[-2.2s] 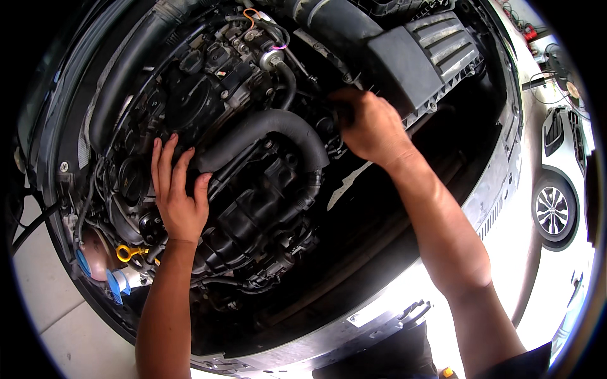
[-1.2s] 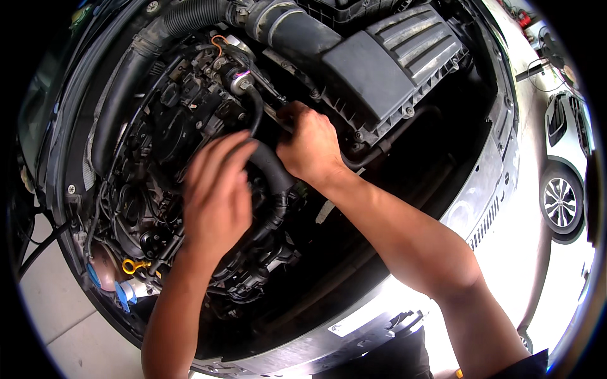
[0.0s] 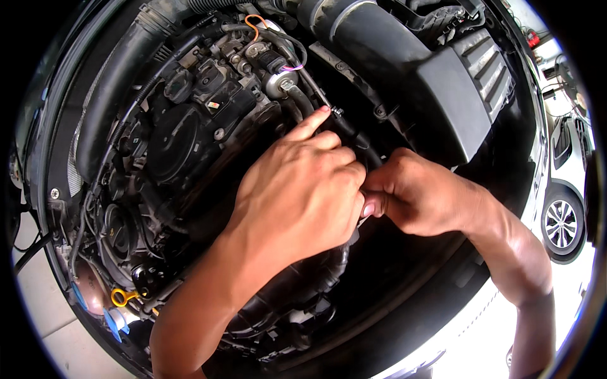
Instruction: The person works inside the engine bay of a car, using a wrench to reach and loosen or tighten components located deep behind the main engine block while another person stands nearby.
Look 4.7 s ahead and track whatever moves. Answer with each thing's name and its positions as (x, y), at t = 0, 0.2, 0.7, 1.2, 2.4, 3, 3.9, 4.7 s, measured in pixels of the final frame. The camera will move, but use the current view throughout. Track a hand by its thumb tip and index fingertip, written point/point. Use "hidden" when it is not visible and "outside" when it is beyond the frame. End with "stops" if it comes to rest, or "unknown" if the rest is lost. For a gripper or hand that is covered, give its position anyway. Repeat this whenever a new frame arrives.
silver combination wrench: (364, 210) hidden hidden hidden (329, 165) (409, 244) (343, 140) (347, 131)
left hand: (345, 189)/(337, 187) (347, 201)/(338, 194) (390, 188)/(365, 197) (388, 207)/(353, 193) (309, 234)/(298, 195) (396, 208)/(398, 213) (195, 261)/(167, 218) (189, 264)/(167, 220)
right hand: (363, 208)/(377, 209) (363, 212)/(374, 211) (412, 203)/(392, 196) (401, 195)/(390, 191) (332, 175)/(339, 212) (439, 302)/(444, 288) (368, 153)/(354, 161) (363, 138)/(349, 130)

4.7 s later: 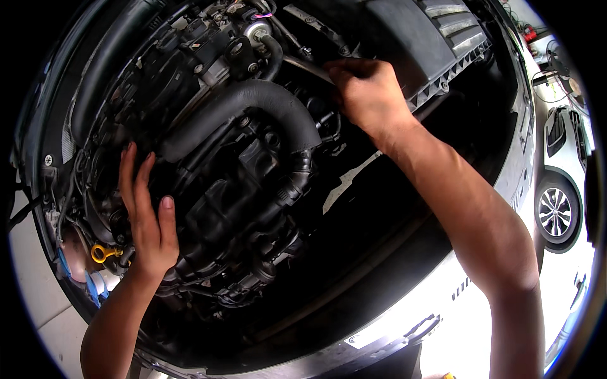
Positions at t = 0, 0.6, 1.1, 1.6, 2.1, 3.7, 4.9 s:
silver combination wrench: (318, 72) (329, 74) (322, 76) (306, 72) (302, 80) (337, 103) (317, 73)
left hand: (162, 197)/(146, 153) (149, 199)/(134, 155) (145, 204)/(125, 164) (163, 193)/(149, 162) (162, 193)/(149, 160) (165, 199)/(154, 168) (163, 197)/(154, 165)
right hand: (333, 76)/(321, 74) (367, 87)/(350, 67) (358, 111)/(333, 71) (336, 113)/(321, 68) (325, 114)/(312, 76) (367, 112)/(344, 127) (328, 77)/(334, 93)

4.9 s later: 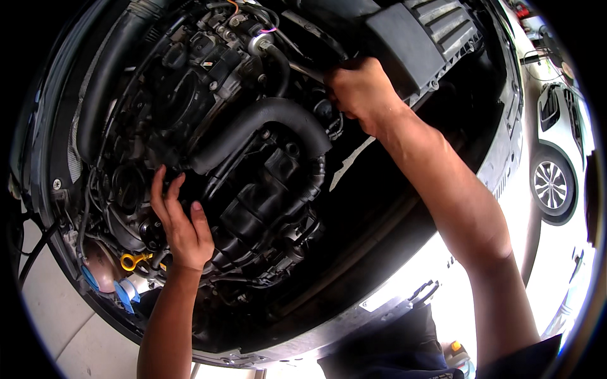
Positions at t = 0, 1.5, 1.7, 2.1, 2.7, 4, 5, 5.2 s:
silver combination wrench: (319, 77) (311, 76) (307, 76) (323, 89) (234, 223) (217, 237) (221, 254) (216, 248)
left hand: (191, 202)/(177, 175) (188, 204)/(177, 177) (188, 203)/(176, 177) (196, 205)/(198, 188) (211, 205)/(227, 191) (226, 216)/(219, 210) (232, 242)/(229, 231) (227, 236)/(225, 227)
right hand: (329, 79)/(335, 95) (327, 96)/(319, 87) (321, 92)/(313, 84) (342, 109)/(334, 94) (297, 258)/(289, 231) (272, 149)/(259, 109) (258, 148)/(270, 122) (273, 115)/(279, 101)

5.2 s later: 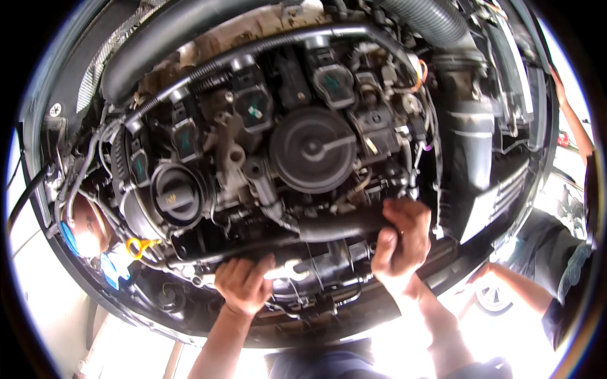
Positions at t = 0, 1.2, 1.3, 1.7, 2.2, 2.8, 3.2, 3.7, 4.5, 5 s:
silver combination wrench: (254, 275) (393, 289) (401, 259) (406, 187) (401, 178) (394, 175) (390, 173) (395, 180) (405, 192) (410, 196)
left hand: (268, 267)/(269, 258) (419, 286)/(420, 272) (417, 255)/(407, 237) (339, 207)/(339, 183) (342, 211)/(345, 187) (341, 210)/(338, 186) (350, 214)/(342, 198) (353, 215)/(345, 199) (418, 225)/(418, 205) (422, 217)/(417, 204)
right hand: (384, 225)/(389, 207) (385, 310)/(380, 291) (404, 289)/(397, 282) (409, 202)/(405, 205) (399, 191)/(398, 189) (385, 182)/(380, 173) (402, 175)/(388, 165) (403, 178)/(394, 165) (400, 219)/(394, 204) (419, 216)/(413, 203)

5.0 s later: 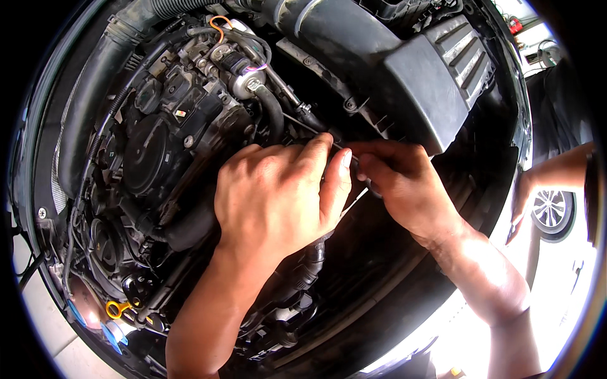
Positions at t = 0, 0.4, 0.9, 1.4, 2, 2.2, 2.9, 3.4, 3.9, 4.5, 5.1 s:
silver combination wrench: (336, 147) (315, 138) (312, 133) (324, 147) (309, 138) (310, 140) (302, 139) (299, 139) (301, 138) (315, 144) (320, 145)
left hand: (336, 151)/(325, 142) (332, 154)/(323, 151) (326, 151)/(312, 152) (323, 154)/(307, 166) (325, 158)/(304, 175) (324, 157)/(301, 176) (322, 155)/(303, 175) (320, 156)/(301, 174) (320, 155)/(301, 173) (323, 154)/(303, 172) (316, 153)/(297, 174)
right hand: (364, 162)/(351, 153) (335, 157)/(327, 144) (317, 146)/(329, 151) (339, 164)/(339, 156) (316, 162)/(322, 146) (318, 164)/(318, 139) (314, 171)/(321, 153) (307, 167)/(310, 143) (308, 169)/(317, 156) (318, 167)/(331, 168) (349, 169)/(349, 166)

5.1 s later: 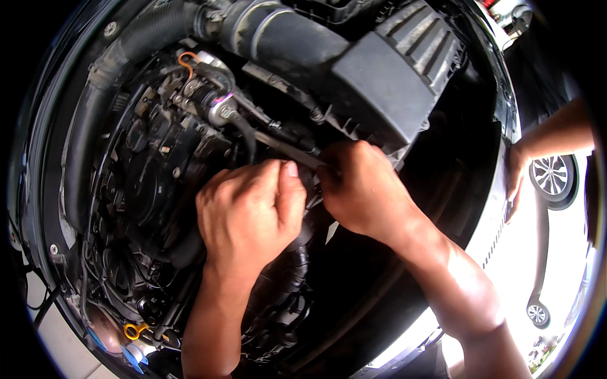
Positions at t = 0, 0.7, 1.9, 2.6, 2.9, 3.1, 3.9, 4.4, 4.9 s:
silver combination wrench: (299, 155) (297, 160) hidden hidden (300, 161) (300, 156) (296, 190) hidden hidden
left hand: (288, 166)/(276, 187) (283, 138)/(282, 122) (290, 147)/(295, 149) (278, 140)/(281, 135) (281, 143)/(284, 137) (279, 140)/(283, 132) (271, 147)/(273, 133) (271, 143)/(272, 130) (272, 142)/(268, 128)
right hand: (329, 173)/(330, 171) (306, 167)/(297, 163) (309, 160)/(304, 155) (301, 148)/(299, 136) (314, 163)/(314, 144) (316, 148)/(315, 138) (307, 173)/(305, 186) (314, 149)/(304, 169) (315, 147)/(309, 177)

